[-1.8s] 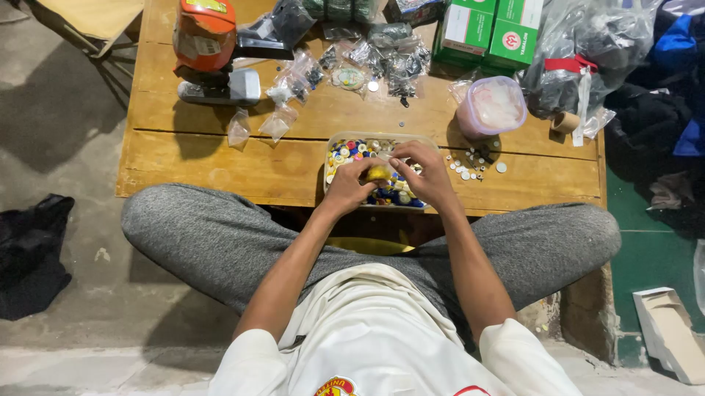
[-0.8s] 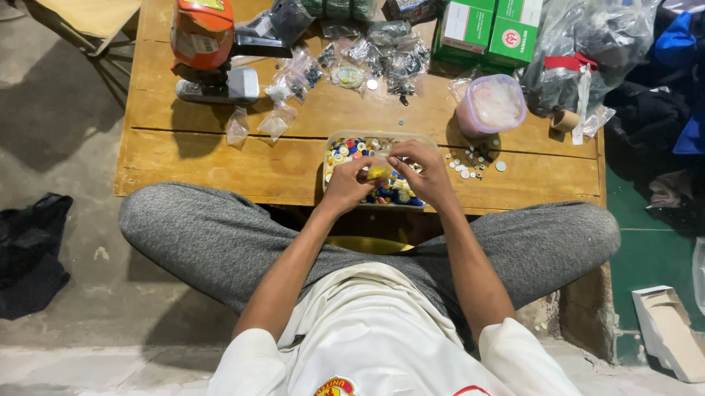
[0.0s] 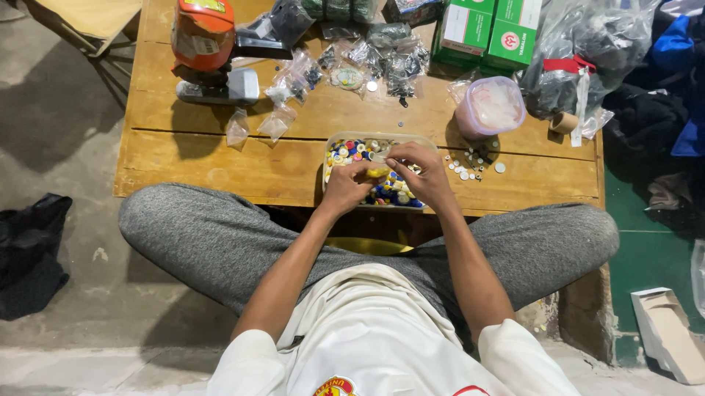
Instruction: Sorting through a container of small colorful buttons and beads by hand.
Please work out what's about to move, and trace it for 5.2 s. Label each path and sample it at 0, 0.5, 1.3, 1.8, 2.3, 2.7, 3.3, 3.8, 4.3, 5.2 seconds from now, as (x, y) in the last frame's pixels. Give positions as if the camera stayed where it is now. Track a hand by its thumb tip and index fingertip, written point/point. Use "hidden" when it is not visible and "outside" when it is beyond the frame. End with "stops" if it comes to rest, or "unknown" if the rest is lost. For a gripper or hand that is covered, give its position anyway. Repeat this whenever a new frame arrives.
small clear plastic bag of yellow buttons: (378, 169) (375, 171) (368, 169) (367, 166) (352, 161) (353, 162) (356, 163) (362, 166) (374, 171) (363, 164)
left hand: (384, 179)/(384, 166) (386, 178)/(382, 165) (382, 179)/(378, 149) (383, 171)/(368, 149) (365, 158)/(355, 142) (368, 158)/(359, 143) (372, 160)/(363, 146) (378, 166)/(369, 149) (383, 181)/(378, 158) (378, 168)/(367, 143)
right hand: (387, 159)/(384, 158) (385, 160)/(383, 159) (375, 170)/(374, 165) (390, 155)/(387, 151) (365, 182)/(357, 172) (382, 168)/(376, 157) (384, 161)/(384, 154) (387, 169)/(380, 163) (388, 161)/(388, 154) (379, 176)/(378, 169)

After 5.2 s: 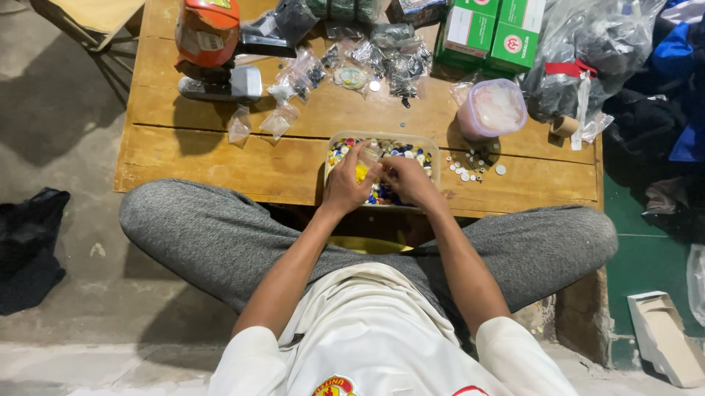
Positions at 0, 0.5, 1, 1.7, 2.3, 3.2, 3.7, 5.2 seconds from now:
left hand: (381, 167)/(370, 142) (381, 165)/(371, 147) (383, 166)/(369, 144) (380, 164)/(369, 149) (383, 164)/(372, 149) (383, 166)/(373, 151) (384, 182)/(381, 157) (384, 169)/(377, 153)
right hand: (381, 175)/(380, 169) (392, 158)/(384, 145) (397, 161)/(389, 146) (405, 165)/(394, 142) (395, 169)/(389, 152) (395, 157)/(395, 152) (385, 164)/(384, 157) (401, 160)/(393, 145)

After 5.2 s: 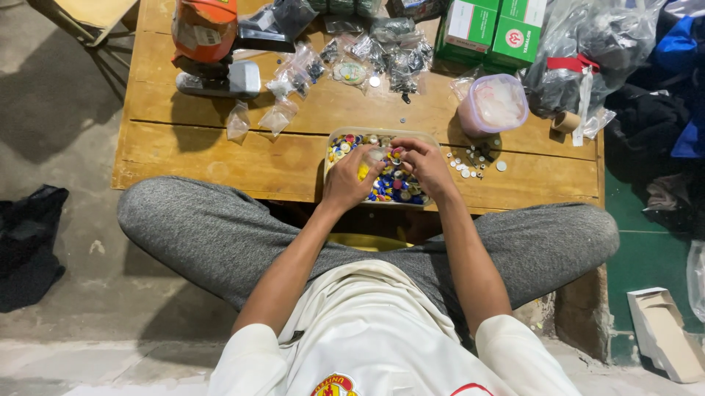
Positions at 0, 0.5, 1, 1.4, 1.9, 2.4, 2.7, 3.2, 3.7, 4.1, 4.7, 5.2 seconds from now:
small clear plastic bag of yellow buttons: (370, 163) (369, 162) (369, 163) (370, 162) (370, 164) (371, 163) (371, 164) (374, 166) (366, 162) (366, 154) (365, 149) (361, 149)
left hand: (384, 166)/(377, 149) (384, 165)/(376, 150) (384, 165)/(376, 149) (384, 165)/(376, 148) (385, 165)/(377, 149) (384, 166)/(377, 150) (384, 166)/(376, 149) (386, 175)/(379, 151) (384, 164)/(367, 147) (378, 168)/(360, 133) (376, 163)/(366, 145) (375, 158)/(362, 143)
right hand: (401, 156)/(393, 141) (386, 161)/(386, 146) (399, 148)/(394, 143) (393, 153)/(390, 140) (391, 162)/(387, 146) (393, 165)/(385, 151) (395, 164)/(386, 153) (387, 161)/(387, 147) (392, 167)/(395, 148) (384, 171)/(380, 161) (402, 154)/(395, 145) (396, 159)/(395, 141)

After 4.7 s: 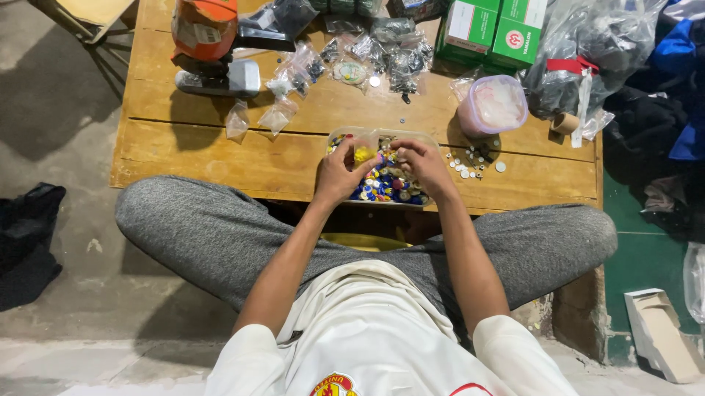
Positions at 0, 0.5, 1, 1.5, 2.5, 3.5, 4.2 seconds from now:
small clear plastic bag of yellow buttons: (365, 150) (361, 150) (365, 153) (365, 153) (371, 166) (372, 168) (366, 155)
left hand: (376, 163)/(365, 145) (374, 158)/(361, 144) (377, 162)/(368, 143) (377, 163)/(367, 144) (387, 170)/(380, 156) (387, 172)/(380, 160) (378, 166)/(364, 139)
right hand: (401, 155)/(394, 145) (395, 159)/(394, 142) (388, 159)/(390, 149) (391, 156)/(393, 150) (397, 148)/(400, 139) (479, 337)/(486, 351) (386, 181)/(388, 160)

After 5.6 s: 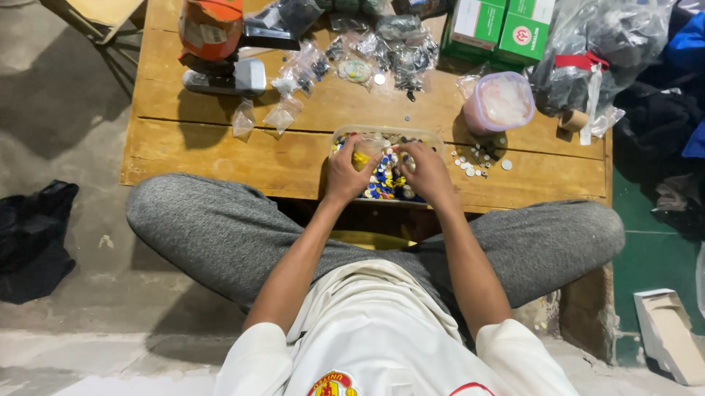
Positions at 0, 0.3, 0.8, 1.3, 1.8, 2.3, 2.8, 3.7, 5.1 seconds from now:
small clear plastic bag of yellow buttons: (366, 153) (366, 153) (369, 153) (384, 163) (368, 159) (366, 157) (366, 158) (367, 158) (377, 161)
left hand: (383, 156)/(367, 139) (383, 155)/(367, 139) (384, 157)/(370, 139) (395, 173)/(387, 155) (383, 158)/(377, 150) (379, 151)/(374, 144) (380, 152)/(375, 145) (381, 153)/(376, 145) (392, 167)/(385, 153)
right hand: (400, 165)/(395, 150) (388, 179)/(385, 170) (399, 163)/(394, 152) (403, 152)/(403, 142) (398, 171)/(397, 160) (402, 156)/(392, 145) (394, 164)/(393, 148) (393, 171)/(388, 160) (408, 147)/(403, 144)

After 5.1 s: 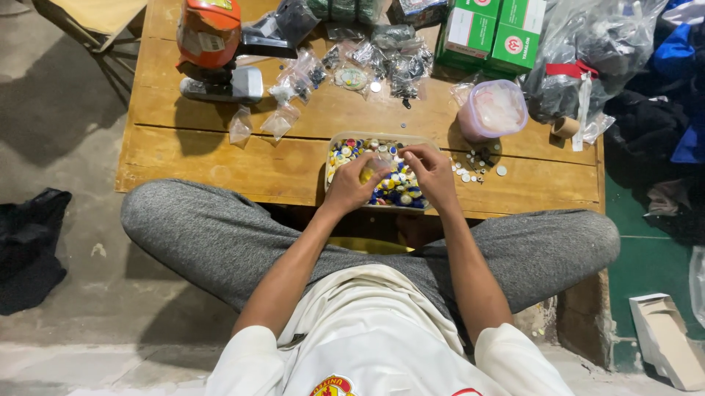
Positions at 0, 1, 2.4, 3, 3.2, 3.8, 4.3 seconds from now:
small clear plastic bag of yellow buttons: (374, 167) (368, 158) (361, 157) (360, 160) (362, 161) (366, 162) (370, 167)
left hand: (389, 173)/(382, 159) (384, 172)/(367, 148) (378, 164)/(364, 150) (378, 162)/(362, 144) (382, 162)/(368, 147) (382, 165)/(370, 149) (384, 170)/(377, 155)
right hand: (405, 154)/(399, 150) (394, 164)/(389, 154) (396, 165)/(394, 149) (393, 170)/(390, 153) (395, 165)/(391, 152) (393, 165)/(388, 155) (394, 157)/(394, 148)

